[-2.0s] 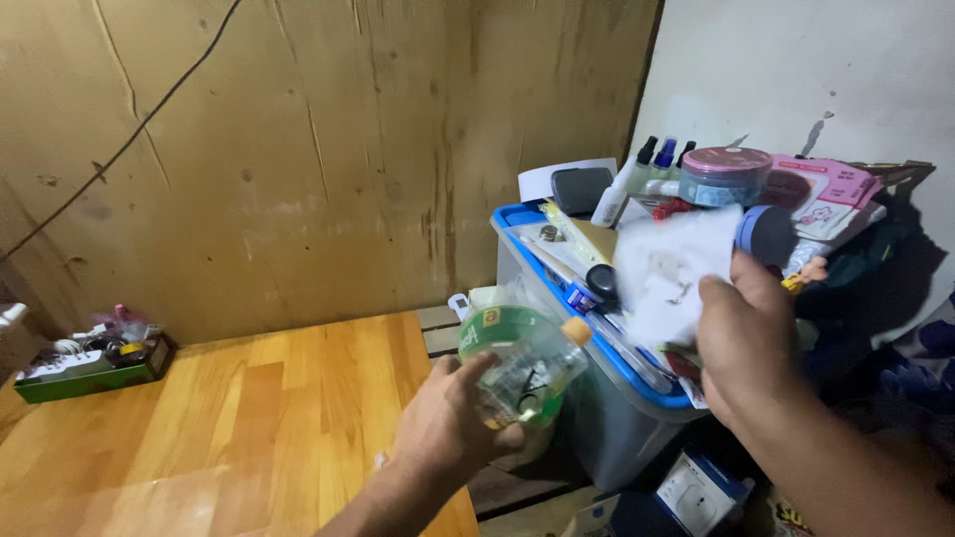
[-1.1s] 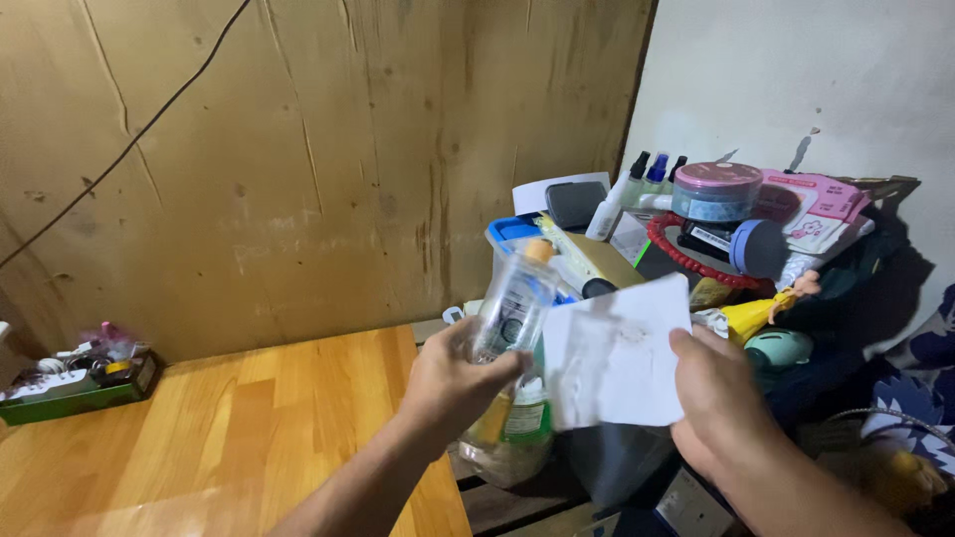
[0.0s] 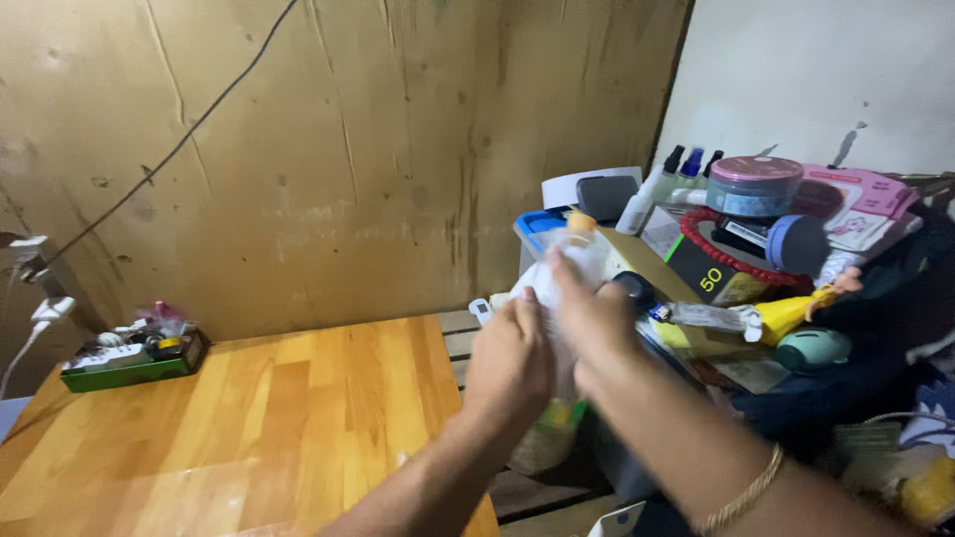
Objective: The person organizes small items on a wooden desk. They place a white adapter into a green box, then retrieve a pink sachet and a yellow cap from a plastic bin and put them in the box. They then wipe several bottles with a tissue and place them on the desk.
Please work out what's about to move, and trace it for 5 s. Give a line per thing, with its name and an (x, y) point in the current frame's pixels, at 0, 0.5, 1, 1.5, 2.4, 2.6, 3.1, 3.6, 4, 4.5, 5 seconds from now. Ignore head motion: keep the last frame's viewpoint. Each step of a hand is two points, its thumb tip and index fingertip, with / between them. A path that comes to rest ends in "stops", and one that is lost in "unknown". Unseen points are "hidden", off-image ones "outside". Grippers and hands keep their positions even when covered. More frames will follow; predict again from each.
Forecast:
clear bottle with orange cap: (573, 291) (586, 331) (618, 314) (594, 301) (576, 302) (565, 319) (569, 298) (542, 288) (583, 251) (545, 305) (526, 309)
white tissue: (540, 291) (564, 352) (574, 342) (568, 317) (542, 265) (536, 301) (574, 353) (495, 335) (462, 310) (546, 276) (521, 343)
left hand: (524, 290)/(537, 318) (537, 280)/(534, 313) (579, 296)/(579, 304) (541, 265)/(606, 283) (522, 268)/(538, 287) (517, 289)/(555, 318) (521, 309)/(564, 295) (475, 311)/(497, 297) (452, 295)/(480, 279) (569, 306)/(515, 233) (553, 357)/(546, 354)
right hand: (553, 256)/(549, 264) (602, 277)/(572, 303) (660, 253)/(601, 269) (605, 236)/(549, 261) (547, 210)/(540, 227) (574, 190)/(560, 210) (623, 173)/(609, 199) (622, 191)/(604, 218) (646, 132)/(626, 163) (551, 201)/(529, 227) (546, 192)/(537, 212)

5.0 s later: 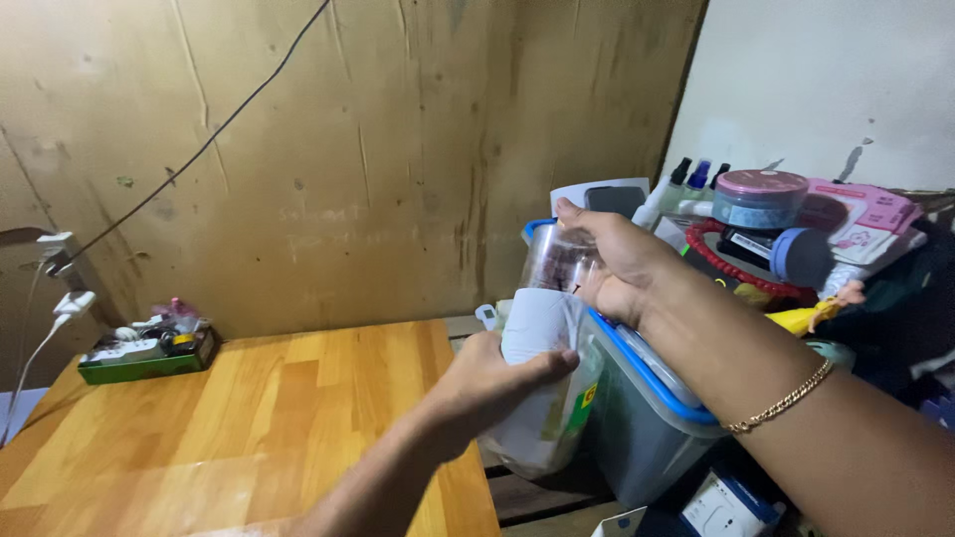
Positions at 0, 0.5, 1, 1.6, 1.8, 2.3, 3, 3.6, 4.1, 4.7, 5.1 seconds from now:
clear bottle with orange cap: (549, 306) (527, 315) (436, 373) (481, 515) (488, 498) stops
white tissue: (537, 343) (508, 419) (348, 389) (417, 430) (447, 408) (578, 361) (609, 366) (608, 290) (278, 362) (96, 370) (124, 366)
plastic jar filled with small items: (849, 503) (849, 503) (849, 503) (849, 503) (849, 503) (849, 503) (905, 492) (745, 400) (289, 434) (180, 405) (212, 379)
left hand: (570, 355)/(560, 354) (481, 321)/(528, 350) (332, 393)/(351, 407) (378, 412)/(404, 428) (412, 383)/(441, 397) (552, 326)/(572, 346) (606, 349)/(618, 366) (654, 303)/(633, 308) (350, 404)/(369, 346) (185, 384)/(185, 331) (201, 368)/(192, 328)
right hand: (561, 198)/(552, 217) (553, 184)/(545, 211) (478, 288)/(488, 301) (482, 493)/(481, 457) (521, 438)/(527, 413) (846, 503)/(845, 501) (903, 525)/(914, 536) (772, 372)/(774, 374) (375, 372)/(382, 365) (238, 358)/(216, 321) (263, 353)/(268, 293)

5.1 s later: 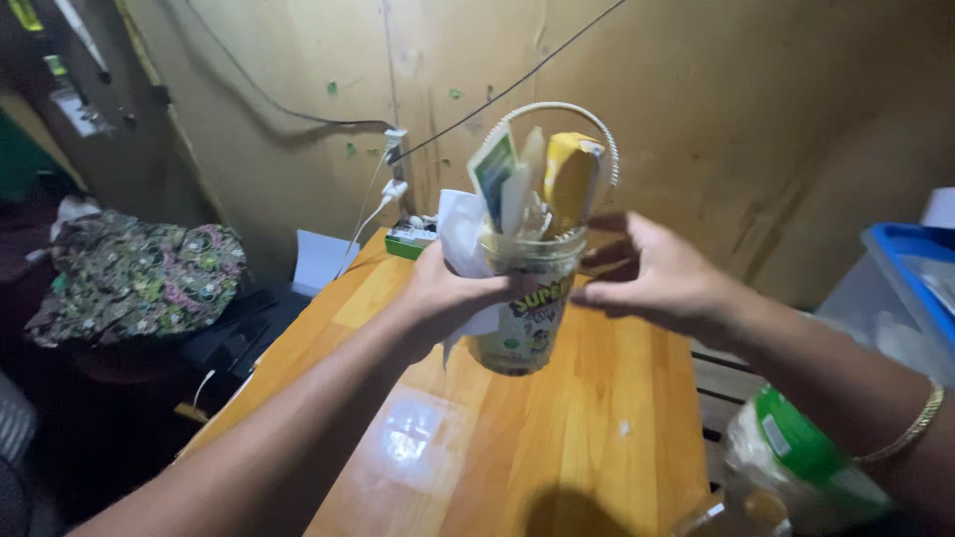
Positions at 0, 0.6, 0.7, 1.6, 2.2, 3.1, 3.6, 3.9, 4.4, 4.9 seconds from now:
clear bottle with orange cap: (739, 518) (739, 518) (739, 518) (739, 518) (739, 518) (739, 518) (739, 518) (739, 518) (739, 518) outside
white tissue: (464, 261) (440, 227) (439, 223) (455, 255) (449, 259) (445, 292) (501, 336) (566, 353) (779, 412) (931, 494)
plastic jar filled with small items: (522, 298) (480, 259) (473, 256) (481, 253) (484, 251) (482, 240) stops
left hand: (527, 287)/(513, 244) (469, 261)/(483, 233) (465, 259)/(479, 234) (469, 248)/(470, 253) (464, 251)/(466, 255) (446, 271)/(465, 287) (511, 302)/(516, 310) (518, 323)/(536, 326) (645, 417)/(636, 402) outside/(718, 487)
right hand: (573, 291)/(580, 229) (480, 269)/(493, 235) (476, 261)/(495, 228) (478, 257)/(512, 252) (482, 251)/(512, 233) (458, 277)/(464, 282) (522, 305)/(517, 311) (619, 317)/(604, 322) (822, 402)/(777, 395) outside/(928, 451)

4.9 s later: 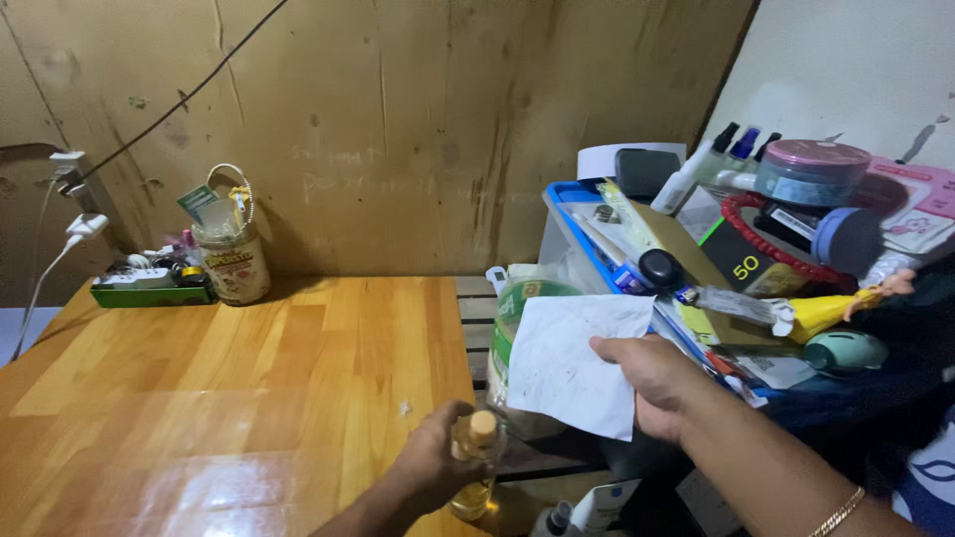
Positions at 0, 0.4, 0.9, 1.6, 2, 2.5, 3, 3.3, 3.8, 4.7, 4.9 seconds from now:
clear bottle with orange cap: (475, 467) (475, 409) (441, 304) (463, 302) (421, 300) (496, 275) (510, 284) (490, 282) (477, 273) (353, 300) (326, 315)
white tissue: (577, 361) (526, 345) (461, 271) (464, 395) (504, 310) (437, 303) (474, 317) (466, 331) (468, 360) (343, 367) (336, 378)
left hand: (495, 473)/(474, 416) (463, 308)/(457, 324) (398, 173)/(438, 230) (406, 219)/(428, 227) (337, 179)/(411, 221) (434, 271)/(443, 280) (394, 245)/(421, 240) (426, 258)/(490, 269) (453, 280)/(504, 277) (303, 328)/(345, 348) (278, 325)/(324, 348)
right hand: (591, 342)/(575, 332) (501, 329)/(497, 340) (461, 293)/(462, 267) (474, 368)/(436, 353) (502, 259)/(468, 288) (481, 274)/(450, 288) (504, 229)/(455, 260) (464, 238)/(449, 255) (459, 162)/(470, 177) (342, 214)/(358, 215) (294, 235)/(317, 235)

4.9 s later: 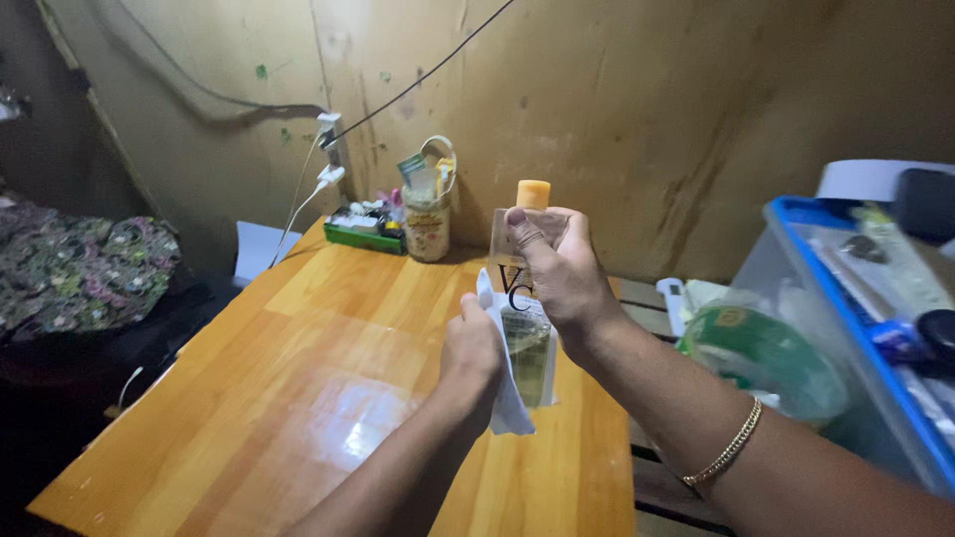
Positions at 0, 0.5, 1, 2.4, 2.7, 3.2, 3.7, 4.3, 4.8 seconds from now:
clear bottle with orange cap: (524, 298) (434, 304) (449, 269) (462, 222) (461, 211) stops
white tissue: (504, 358) (439, 287) (419, 258) (438, 291) (446, 287) (505, 331) (576, 370) (614, 404) (622, 352)
small spray bottle with blue label: outside outside outside outside outside outside outside outside (710, 402)
left hand: (467, 293)/(497, 325) (417, 243)/(441, 276) (400, 220)/(418, 242) (419, 254)/(437, 269) (417, 254)/(442, 266) (487, 293)/(510, 320) (546, 350)/(560, 371) (581, 383)/(595, 407) (601, 322)/(618, 340)
right hand: (516, 214)/(527, 216) (433, 261)/(460, 247) (449, 256)/(462, 235) (469, 216)/(487, 190) (465, 229)/(484, 206) (507, 311)/(509, 312) (684, 363)/(689, 369) outside (769, 373)/(750, 353)

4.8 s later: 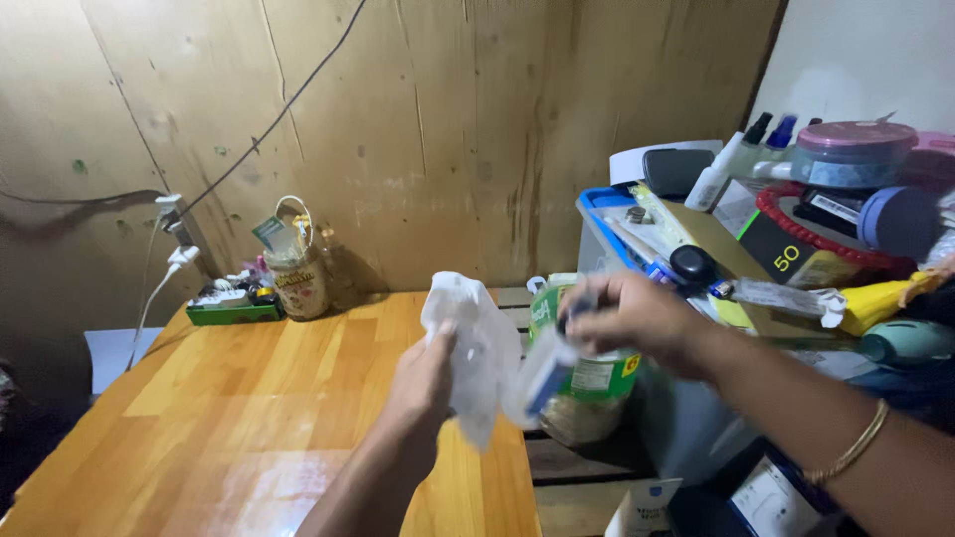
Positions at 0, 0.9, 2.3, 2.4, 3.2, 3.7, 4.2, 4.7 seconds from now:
white tissue: (473, 351) (492, 236) (482, 236) (494, 221) (477, 241) (472, 245) (473, 257) (466, 276)
small spray bottle with blue label: (546, 370) (525, 284) (557, 303) (554, 299) (505, 290) (502, 284) (500, 289) (468, 246)
left hand: (445, 329)/(472, 341) (464, 224)/(508, 247) (465, 196)/(500, 228) (472, 193)/(510, 222) (447, 214)/(487, 226) (440, 218)/(480, 233) (432, 235)/(460, 250) (440, 250)/(468, 262)
right hand: (574, 332)/(563, 321) (483, 300)/(489, 290) (531, 231)/(498, 295) (530, 216)/(492, 282) (505, 249)/(486, 260) (494, 246)/(464, 267) (507, 240)/(471, 292) (496, 271)/(491, 271)

